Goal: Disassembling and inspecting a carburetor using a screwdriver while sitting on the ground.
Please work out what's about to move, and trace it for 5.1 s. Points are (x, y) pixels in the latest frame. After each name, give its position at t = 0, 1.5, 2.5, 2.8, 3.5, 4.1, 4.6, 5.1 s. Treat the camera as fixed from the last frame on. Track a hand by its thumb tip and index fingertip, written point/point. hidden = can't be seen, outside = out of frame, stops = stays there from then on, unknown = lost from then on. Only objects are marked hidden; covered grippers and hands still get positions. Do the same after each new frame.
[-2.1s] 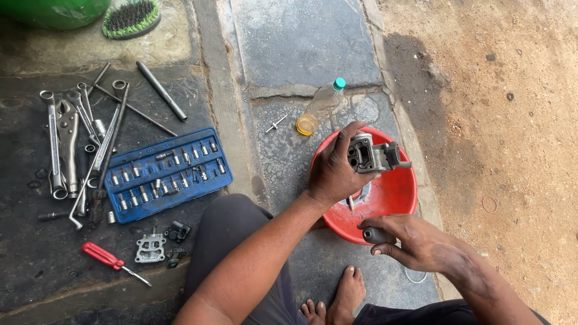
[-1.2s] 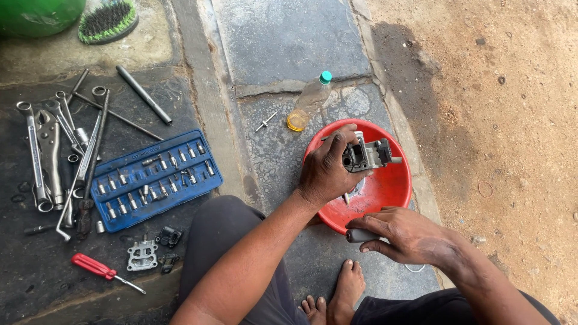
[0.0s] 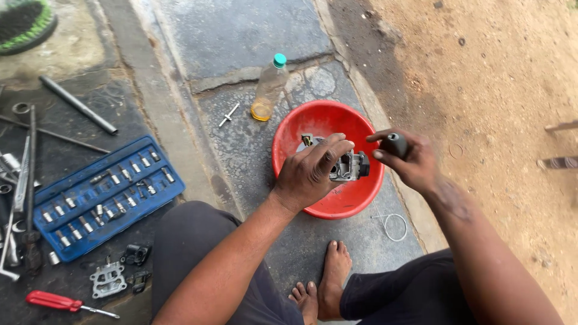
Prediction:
grey metal carburetor body: (344, 164) (348, 175) (348, 177) (347, 178) (347, 178) (346, 180) (345, 175) (334, 161)
black-handled screwdriver: (394, 144) (371, 152) (367, 152) (366, 154) (370, 152) (368, 153) (372, 148) (402, 130)
left hand: (349, 180)/(347, 142) (341, 170)/(362, 142) (345, 187)/(360, 139) (345, 191)/(358, 139) (347, 194)/(357, 138) (339, 174)/(358, 142) (350, 192)/(345, 142) (337, 183)/(312, 124)
right hand: (375, 155)/(375, 140) (359, 167)/(357, 161) (357, 166)/(353, 158) (356, 167)/(356, 161) (352, 167)/(355, 163) (353, 168)/(353, 163) (351, 163)/(353, 157) (377, 144)/(373, 126)

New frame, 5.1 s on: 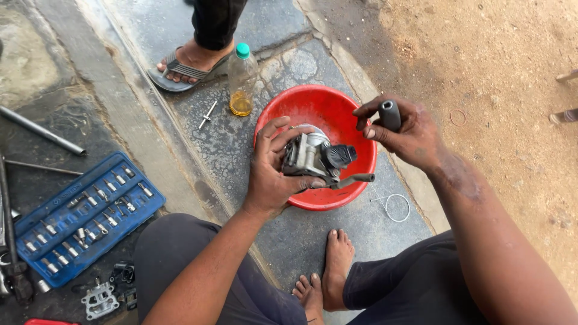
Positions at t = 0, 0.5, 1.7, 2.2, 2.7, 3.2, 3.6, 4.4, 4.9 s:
grey metal carburetor body: (316, 160) (285, 134) (293, 130) (325, 97) (334, 99) (328, 127) (329, 128) (326, 131) (320, 128)
black-handled screwdriver: (389, 116) (380, 126) (350, 153) (389, 115) (372, 129) hidden hidden hidden hidden
left hand: (320, 184)/(290, 120) (255, 124)/(285, 114) (241, 120)/(294, 113) (242, 126)/(300, 116) (264, 134)/(286, 115) (286, 146)/(287, 127) (288, 148)/(291, 129) (278, 150)/(284, 121) (308, 120)/(317, 107)
right hand: (364, 134)/(358, 114) (354, 146)/(348, 122) (337, 165)/(329, 145) (365, 121)/(359, 114) (350, 140)/(347, 129) (342, 151)/(340, 133) (345, 151)/(344, 137) (355, 144)/(354, 138) unknown

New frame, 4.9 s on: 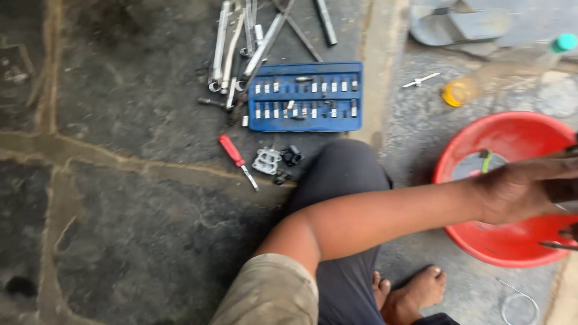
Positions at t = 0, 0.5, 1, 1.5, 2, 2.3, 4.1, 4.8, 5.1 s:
grey metal carburetor body: (567, 188) (561, 153) (573, 148) outside outside outside hidden outside outside
black-handled screwdriver: hidden (551, 238) (469, 251) (397, 263) (389, 260) (390, 262) hidden (401, 277) hidden
left hand: (568, 172)/outside (560, 135)/(567, 138) (564, 135)/(567, 131) (560, 139)/outside outside outside unknown

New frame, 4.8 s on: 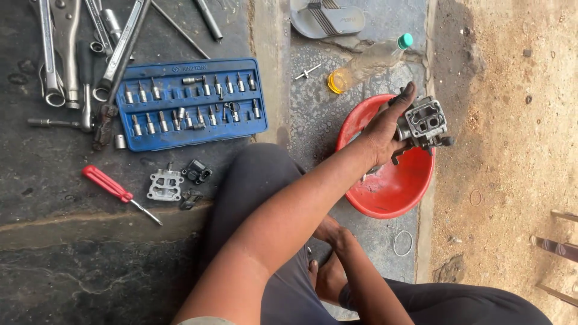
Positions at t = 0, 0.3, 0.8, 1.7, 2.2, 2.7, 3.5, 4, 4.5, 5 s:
grey metal carburetor body: (423, 124) (431, 110) (419, 109) (426, 125) (421, 127) (424, 125) (426, 136) (417, 151) (413, 162) (417, 166)
black-handled screwdriver: (309, 248) hidden hidden hidden hidden hidden (316, 224) stops
small metal carburetor cover: (165, 185) (165, 185) (165, 185) (165, 185) (165, 185) (164, 220) (373, 216) (523, 156) (493, 156) (487, 157)
left hand: (410, 89)/(416, 99) (424, 86)/(425, 93) (420, 91)/(413, 97) (422, 100)/(415, 110) (420, 105)/(412, 115) (420, 100)/(420, 112) (430, 110)/(431, 114) (421, 123)/(419, 119) (420, 139)/(413, 140) (430, 139)/(416, 145)
right hand: (300, 223)/(296, 216) (326, 221)/(320, 213) (371, 223)/(364, 211) (229, 197)/(207, 180) (227, 198)/(211, 189) (201, 207)/(166, 213) (353, 240)/(347, 210) (509, 182)/(511, 149) (448, 190)/(471, 147) (445, 191)/(466, 149)

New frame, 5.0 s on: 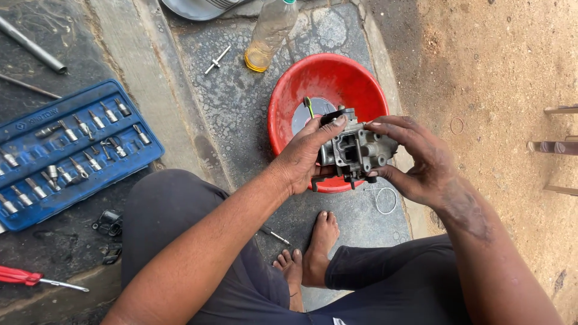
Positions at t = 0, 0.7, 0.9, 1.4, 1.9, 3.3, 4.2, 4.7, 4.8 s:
grey metal carburetor body: (342, 149) (344, 153) (343, 153) (351, 151) (354, 152) (350, 146) (334, 140) stops
small metal carburetor cover: (377, 150) (373, 149) (372, 150) (389, 131) (416, 132) (396, 146) (374, 134) stops
left hand: (341, 121)/(341, 122) (341, 120)/(347, 128) (343, 121)/(344, 127) (345, 122)/(348, 128) (362, 151)/(347, 124) (358, 155)/(343, 116) (349, 145)/(322, 118) (345, 148)/(321, 114) (345, 148)/(322, 113)
right hand: (369, 176)/(374, 126) (367, 176)/(371, 125) (366, 176)/(367, 128) (394, 152)/(393, 117) (417, 142)/(418, 109) (367, 167)/(385, 128) (353, 150)/(359, 120) stops

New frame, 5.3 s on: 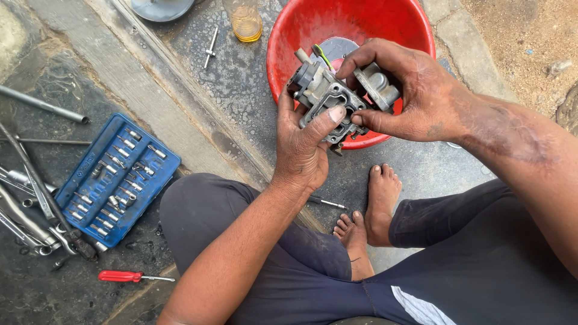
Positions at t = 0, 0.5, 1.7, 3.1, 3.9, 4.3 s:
small metal carburetor cover: (377, 87) (377, 97) (389, 100) (392, 99) (390, 109) (386, 111)
left hand: (336, 115)/(309, 73) (332, 118)/(305, 75) (331, 119)/(302, 73) (332, 126)/(313, 73) (326, 121)/(307, 73) (326, 121)/(306, 75)
right hand: (356, 124)/(344, 76) (353, 123)/(353, 91) (369, 121)/(349, 106) (361, 121)/(372, 107) (358, 130)/(355, 111) (357, 126)/(348, 108)

